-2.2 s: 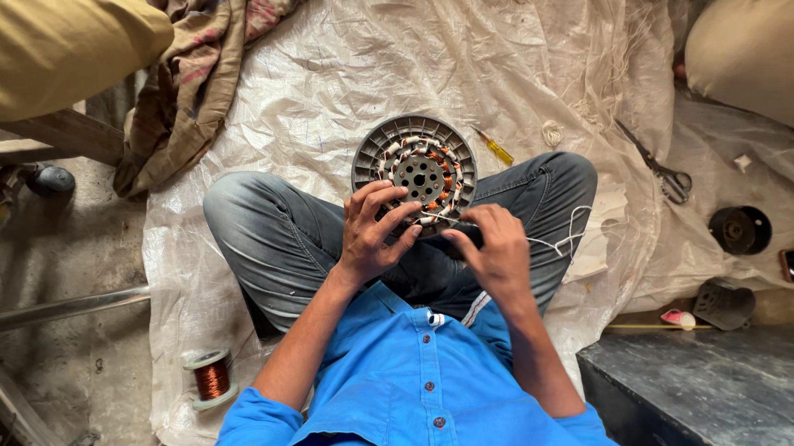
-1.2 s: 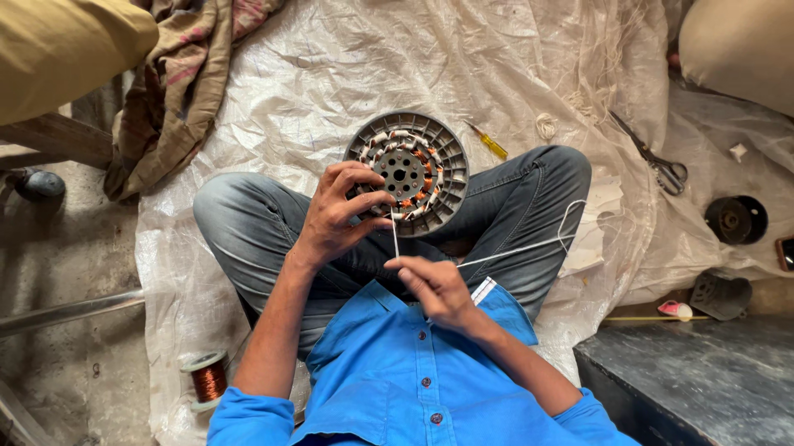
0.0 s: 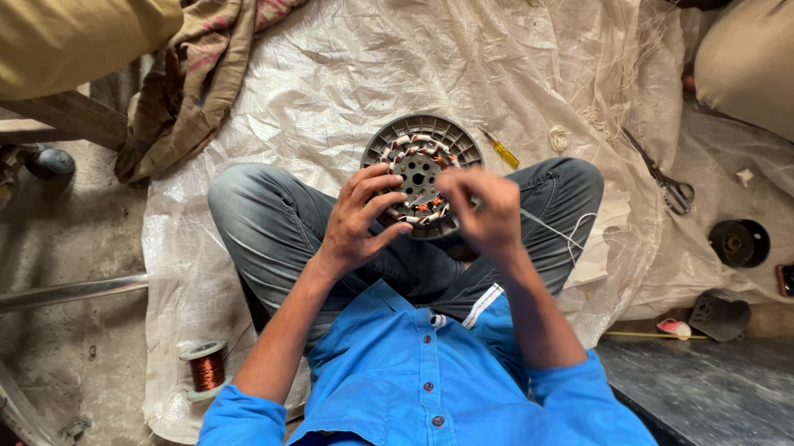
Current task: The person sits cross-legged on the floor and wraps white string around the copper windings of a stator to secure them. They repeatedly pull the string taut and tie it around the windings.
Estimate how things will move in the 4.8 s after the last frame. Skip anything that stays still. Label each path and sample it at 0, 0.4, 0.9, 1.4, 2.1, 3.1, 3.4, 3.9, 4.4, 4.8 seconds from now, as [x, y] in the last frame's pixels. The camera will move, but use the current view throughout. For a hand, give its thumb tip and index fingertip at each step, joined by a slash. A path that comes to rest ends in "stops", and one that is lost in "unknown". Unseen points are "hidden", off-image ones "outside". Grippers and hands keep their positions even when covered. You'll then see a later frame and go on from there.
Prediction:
white string: [543, 225] [500, 276] [468, 251] [413, 266] [345, 234] [314, 219] [285, 221] [295, 227] stops
left hand: [408, 226]/[404, 195] [416, 252]/[417, 239] [391, 273]/[392, 251] [342, 281]/[355, 293] [411, 287]/[420, 272] [177, 215]/[196, 198] [390, 268]/[381, 223] [376, 278]/[381, 269] [384, 284]/[377, 248] [418, 247]/[417, 231]
right hand: [434, 190]/[436, 187] [394, 314]/[399, 306] [536, 231]/[538, 228] [466, 263]/[465, 256] [427, 281]/[425, 270] [498, 218]/[503, 209] [442, 261]/[449, 249] [481, 223]/[484, 211] [467, 225]/[475, 221] [435, 245]/[441, 240]

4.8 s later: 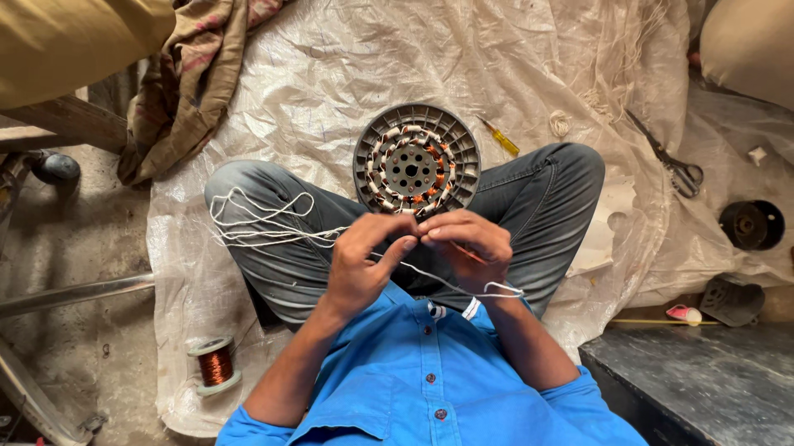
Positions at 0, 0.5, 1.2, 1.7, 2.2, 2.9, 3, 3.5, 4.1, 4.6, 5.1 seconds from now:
white string: [283, 227] [275, 224] [272, 226] [272, 224] [273, 220] [269, 220] [268, 219] [283, 217] [302, 216] [301, 217] [413, 258]
left hand: [409, 239]/[408, 224] [399, 220]/[395, 214] [398, 224]/[398, 213] [402, 219]/[385, 210] [395, 215]/[393, 208] [393, 211]/[389, 199] [401, 216]/[398, 202] [432, 250]/[433, 244] [404, 226]/[397, 211] [408, 229]/[404, 215] [419, 241]/[438, 246]
right hand: [428, 238]/[433, 232] [428, 192]/[436, 190] [421, 181]/[426, 176] [412, 176]/[415, 169] [418, 177]/[415, 168] [410, 182]/[409, 173] [409, 181]/[411, 173] [429, 226]/[424, 213] [653, 256]/[636, 232] [570, 205]/[585, 188] [460, 350]/[456, 343]

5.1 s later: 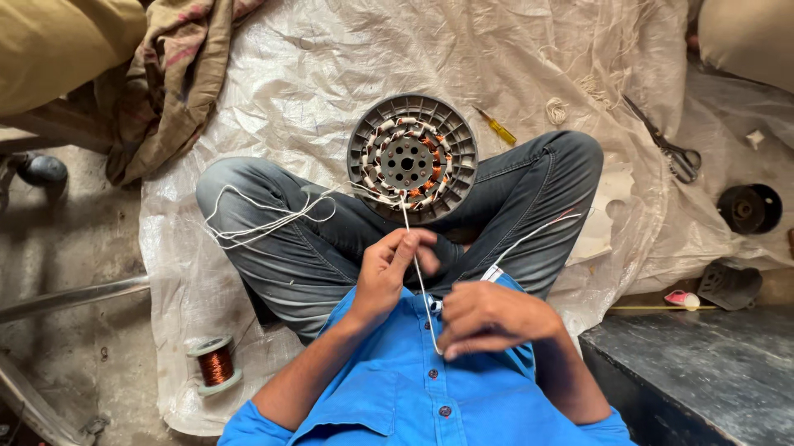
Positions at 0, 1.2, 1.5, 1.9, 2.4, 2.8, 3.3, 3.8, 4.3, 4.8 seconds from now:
white string: [412, 254] [425, 248] [423, 248] [430, 260] [435, 281] [435, 275] [427, 275] [424, 280] [412, 257] [427, 276]
left hand: [417, 237]/[437, 240] [461, 361]/[463, 355] [406, 231]/[426, 232] [464, 361]/[464, 358] [417, 258]/[446, 259] [473, 367]/[477, 355] [364, 210]/[363, 206] [381, 203]/[382, 202] [398, 236]/[406, 239] [405, 253]/[398, 254]
right hand: [461, 345]/[456, 338] [435, 234]/[412, 231] [450, 293]/[444, 296] [460, 244]/[435, 256] [511, 400]/[506, 410] [424, 245]/[405, 247] [410, 244]/[403, 240] [401, 252]/[396, 246] [400, 296]/[391, 285] [414, 238]/[409, 235]

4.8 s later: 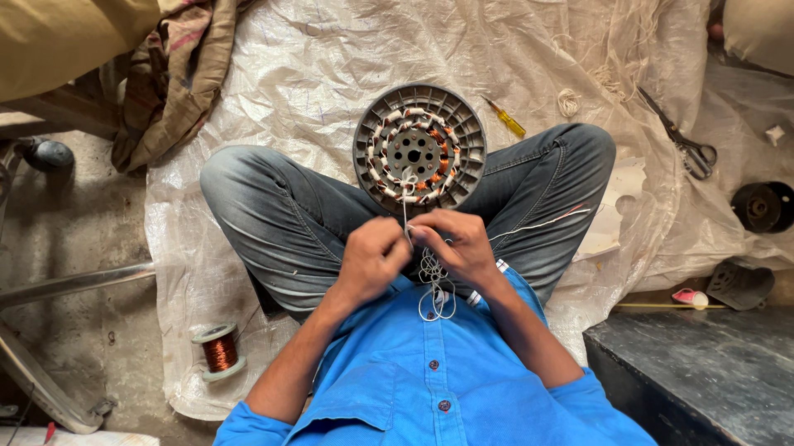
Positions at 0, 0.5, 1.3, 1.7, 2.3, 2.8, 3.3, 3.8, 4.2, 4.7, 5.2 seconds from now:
white string: [431, 270] [432, 277] [431, 282] [429, 283] [428, 285] [428, 284] [432, 267] [434, 257] [402, 226] [345, 210] [306, 202]
left hand: [409, 246]/[402, 246] [430, 310]/[420, 303] [397, 199]/[406, 179] [401, 208]/[404, 178] [402, 207]/[406, 184] [400, 210]/[402, 182] [406, 243]/[410, 217] [395, 268]/[388, 232] [304, 230]/[319, 235] [244, 210]/[228, 196] [128, 209]/[158, 197]
right hand: [418, 231]/[413, 227] [406, 234]/[405, 223] [400, 238]/[389, 228] [405, 240]/[392, 237] [401, 241]/[388, 235] [402, 244]/[390, 237] [416, 278]/[405, 267] [505, 244]/[493, 242] [454, 228]/[449, 220] [460, 219]/[460, 211] [480, 196]/[482, 188]

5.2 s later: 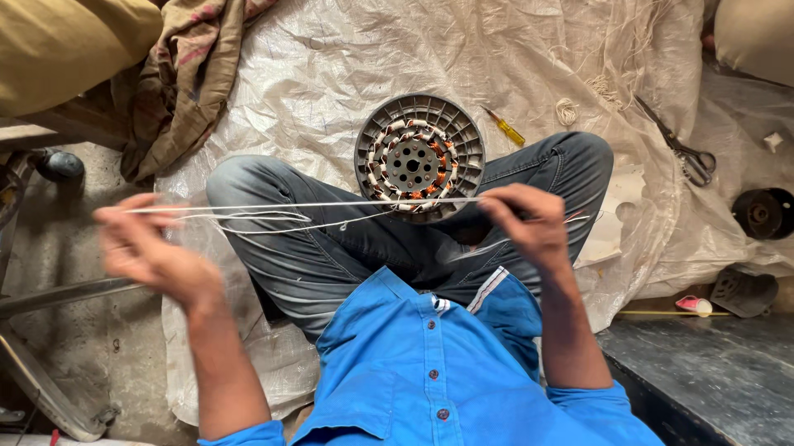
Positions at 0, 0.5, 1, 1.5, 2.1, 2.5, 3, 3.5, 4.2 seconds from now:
white string: [310, 211] [289, 226] [309, 213] [312, 223] [311, 227] [259, 229] [286, 228] [281, 227] [277, 228]
left hand: [140, 216]/[168, 205] [401, 260]/[402, 232] [231, 196]/[211, 184] [364, 249]/[370, 249] [177, 237]/[180, 225] [343, 236]/[336, 212] [406, 248]/[404, 231] [410, 239]/[404, 229] [397, 220]/[386, 209]
right hand: [479, 205]/[481, 198] [413, 248]/[414, 239] [490, 211]/[491, 208] [458, 246]/[453, 231] [514, 177]/[517, 165] [435, 241]/[434, 234] [461, 221]/[456, 203] [431, 234]/[435, 226] [436, 184]/[439, 183]

